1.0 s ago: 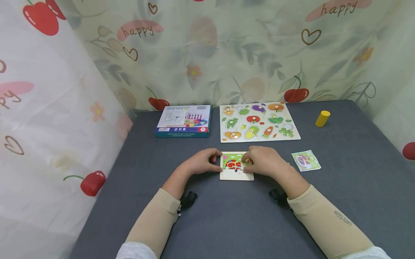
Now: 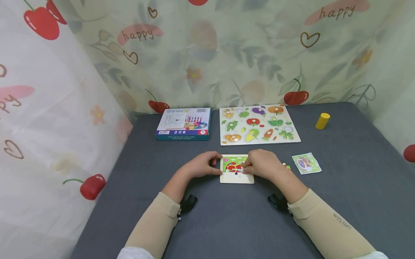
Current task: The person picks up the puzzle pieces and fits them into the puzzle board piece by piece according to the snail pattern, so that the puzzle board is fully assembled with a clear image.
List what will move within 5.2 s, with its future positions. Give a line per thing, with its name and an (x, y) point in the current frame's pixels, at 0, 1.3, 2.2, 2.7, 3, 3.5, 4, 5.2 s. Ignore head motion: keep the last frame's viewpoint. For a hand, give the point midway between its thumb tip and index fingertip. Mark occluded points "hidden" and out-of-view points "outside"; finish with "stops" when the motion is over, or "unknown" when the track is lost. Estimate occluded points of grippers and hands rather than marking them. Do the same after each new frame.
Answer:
green corner puzzle piece with red shell edge: hidden (263, 170) (263, 170) (263, 169) (263, 170) (263, 167) (263, 161) (245, 150)
right hand: (241, 168) (247, 156) (263, 160) (261, 168) (261, 169) (262, 167) (262, 162) (244, 151)

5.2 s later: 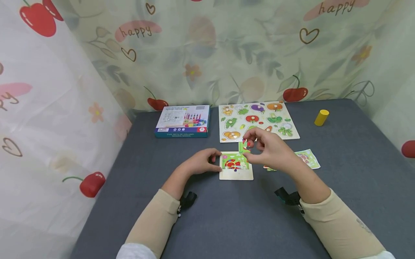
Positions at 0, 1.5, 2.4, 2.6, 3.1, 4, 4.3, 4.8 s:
green corner puzzle piece with red shell edge: (244, 147) (227, 170) stops
right hand: (243, 148) (227, 169) (225, 170) (225, 170) (228, 163) (248, 153) (259, 150) (272, 154)

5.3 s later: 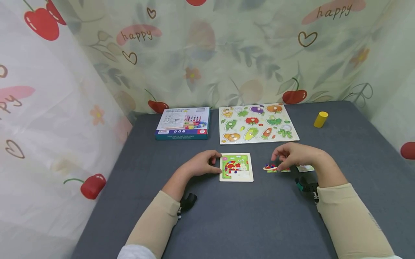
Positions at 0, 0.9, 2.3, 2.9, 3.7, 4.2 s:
red and purple snail-shell puzzle piece: (271, 168) (268, 165) (248, 154) (235, 167) (236, 172) (236, 174)
right hand: (273, 164) (269, 165) (250, 156) (236, 167) (236, 173) (236, 176)

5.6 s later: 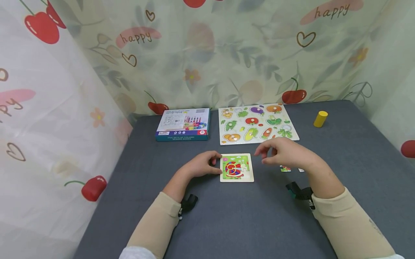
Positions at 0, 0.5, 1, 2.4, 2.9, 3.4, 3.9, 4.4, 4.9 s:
green corner puzzle piece with red patch: (285, 168) (285, 168) (285, 167) (268, 165) (261, 159) (252, 163) (246, 172) stops
right hand: (258, 158) (273, 157) (281, 162) (268, 164) (260, 159) (252, 163) (246, 171) stops

